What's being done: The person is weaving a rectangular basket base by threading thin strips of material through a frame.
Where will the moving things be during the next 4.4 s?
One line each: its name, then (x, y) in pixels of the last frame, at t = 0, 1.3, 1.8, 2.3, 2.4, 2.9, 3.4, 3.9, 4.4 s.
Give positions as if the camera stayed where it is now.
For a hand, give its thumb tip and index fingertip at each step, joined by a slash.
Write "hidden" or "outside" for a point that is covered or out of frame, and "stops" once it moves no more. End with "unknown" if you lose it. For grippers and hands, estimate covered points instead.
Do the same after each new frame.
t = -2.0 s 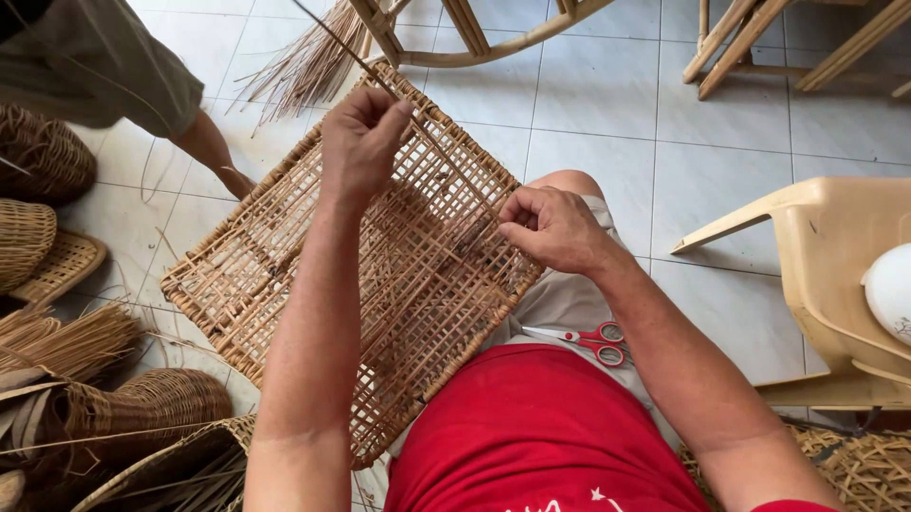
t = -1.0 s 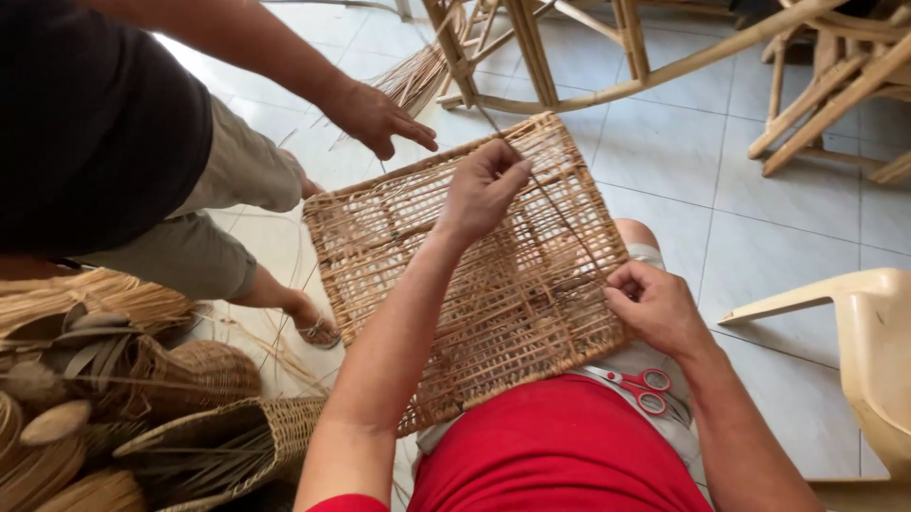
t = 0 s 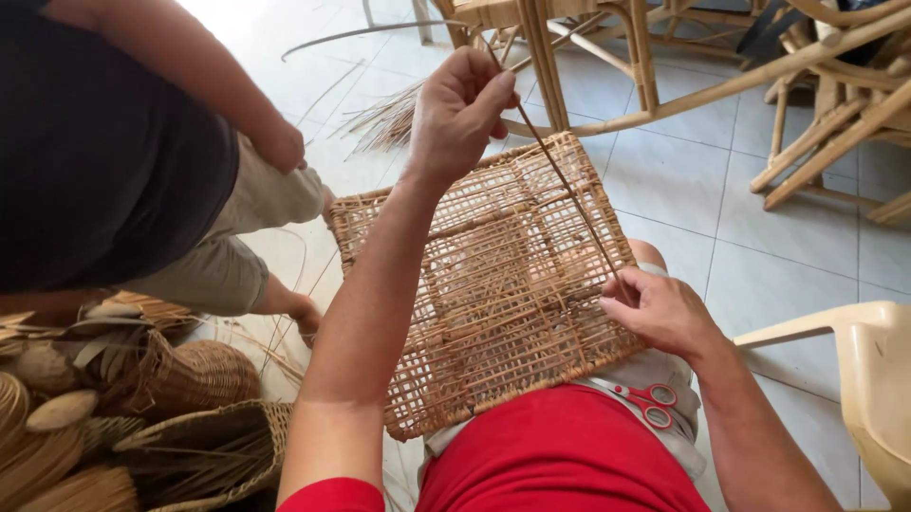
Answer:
rectangular woven basket base: (481, 282) (500, 251) (500, 251) (500, 251) (500, 251) (500, 251) (480, 251) (464, 249) (497, 255)
thin rattan weaving strip: (534, 131) (645, 367) (580, 338) (594, 354) (615, 369) (622, 394) (661, 402) (639, 398) (635, 374)
left hand: (511, 80)/(505, 86) (635, 355)/(640, 346) (620, 350)/(630, 347) (572, 329)/(585, 325) (592, 358)/(606, 354) (610, 389)/(622, 384) (590, 339)/(595, 326) (586, 344)/(584, 328) (620, 341)/(624, 332)
right hand: (609, 307)/(614, 303) (628, 364)/(629, 378) (628, 377)/(616, 382) (640, 422)/(628, 418) (635, 421)/(619, 408) (618, 409)/(611, 418) (632, 365)/(624, 361) (614, 344)/(611, 345) (629, 355)/(622, 349)

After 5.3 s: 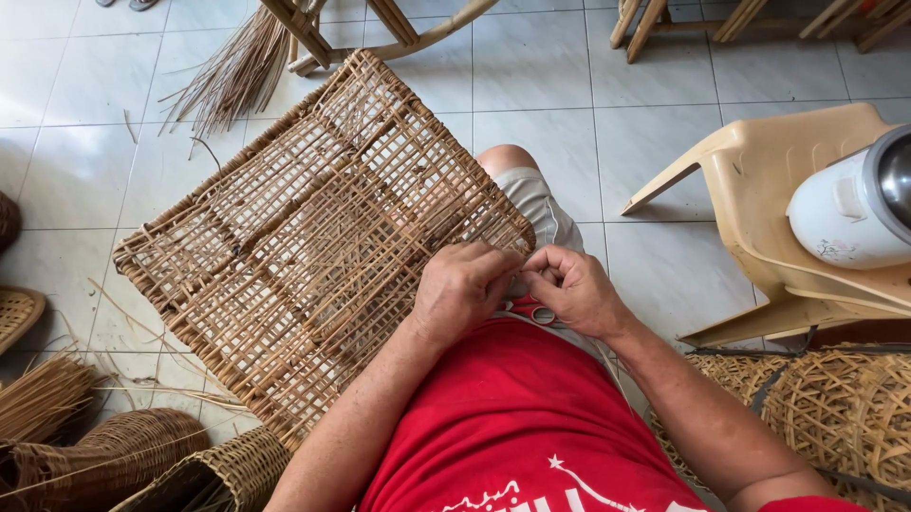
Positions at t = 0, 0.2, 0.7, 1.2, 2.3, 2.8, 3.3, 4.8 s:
thin rattan weaving strip: (541, 284) (537, 283) (547, 281) (548, 260) (566, 320) (557, 313) (549, 308) (565, 319)
left hand: (519, 272)/(522, 263) (524, 282)/(528, 274) (504, 265)/(504, 250) (488, 267)/(487, 258) (487, 268)/(485, 258) (480, 244)/(481, 241) (486, 243)/(488, 244) (484, 222)/(473, 226)
right hand: (524, 282)/(524, 280) (523, 282)/(524, 282) (535, 284)/(535, 293) (533, 268)/(550, 277) (522, 258)/(529, 267) (515, 256)/(523, 266) (525, 255)/(523, 263) (511, 250)/(511, 236)

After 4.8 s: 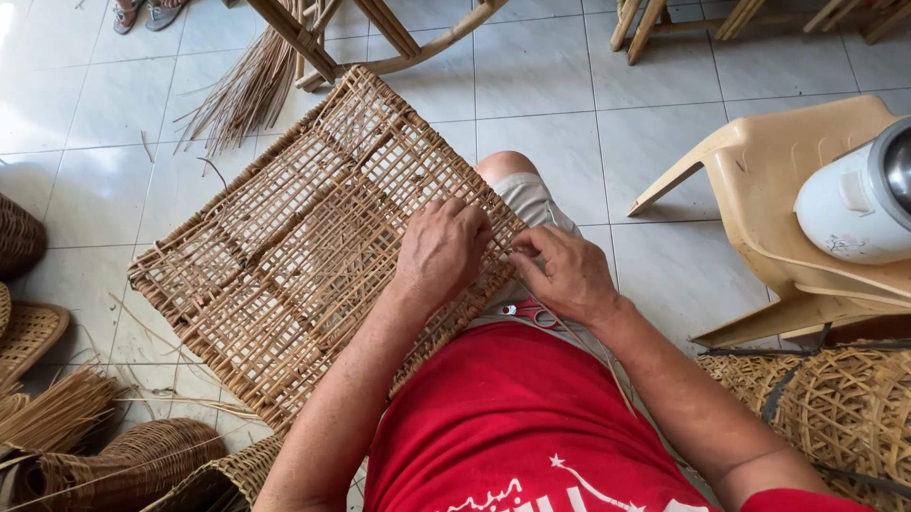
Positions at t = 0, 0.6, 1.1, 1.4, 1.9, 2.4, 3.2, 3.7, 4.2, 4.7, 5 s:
thin rattan weaving strip: (569, 324) (554, 309) (558, 321) (556, 321) (549, 318) (551, 322) (550, 328) (545, 325) (541, 318) (424, 222) (464, 300)
left hand: (487, 229)/(477, 232) (485, 234)/(474, 234) (482, 247)/(475, 249) (482, 244)/(475, 247) (478, 263)/(474, 259) (473, 255)/(472, 246) (483, 244)/(480, 242) (473, 224)/(474, 230) (486, 213)/(473, 230) (326, 101)/(330, 117) (460, 210)/(458, 163)
right hand: (514, 256)/(515, 242) (513, 227)/(501, 224) (505, 241)/(502, 236) (506, 243)/(505, 244) (510, 242)/(508, 239) (503, 243)/(489, 235) (503, 246)/(494, 244) (506, 248)/(505, 251) (504, 249)/(502, 239) (527, 240)/(511, 224) (521, 238)/(508, 211)

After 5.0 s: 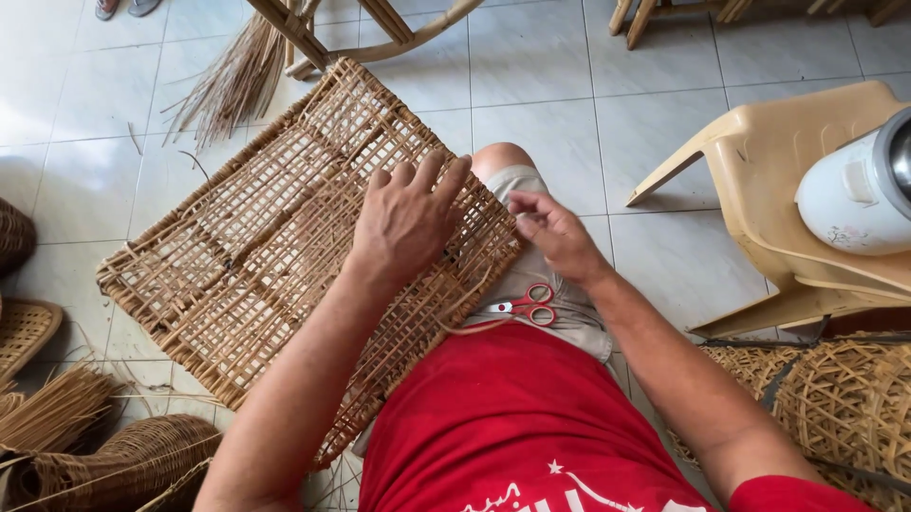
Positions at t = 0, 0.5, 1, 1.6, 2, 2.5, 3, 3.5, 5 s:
rectangular woven basket base: (320, 259) (326, 257) (330, 254) (339, 251) (338, 252) (347, 249) (338, 246) (334, 247) (350, 266)
thin rattan weaving strip: (463, 292) (283, 86) (377, 129) (458, 174) (452, 131) (363, 116) (311, 136) (308, 289) (331, 116)
left hand: (456, 199)/(453, 150) (207, 47)/(201, 62) (517, 281)/(525, 266) (517, 274)/(516, 263) (484, 184)/(465, 194) (350, 79)/(346, 100) (473, 190)/(467, 180) (456, 205)/(445, 212) (184, 53)/(199, 67)
right hand: (520, 227)/(507, 198) (511, 233)/(496, 224) (505, 227)/(493, 234) (517, 217)/(503, 225) (513, 220)/(498, 224) (515, 229)/(491, 213) (510, 276)/(497, 222) (512, 261)/(502, 230) (469, 217)/(452, 213)

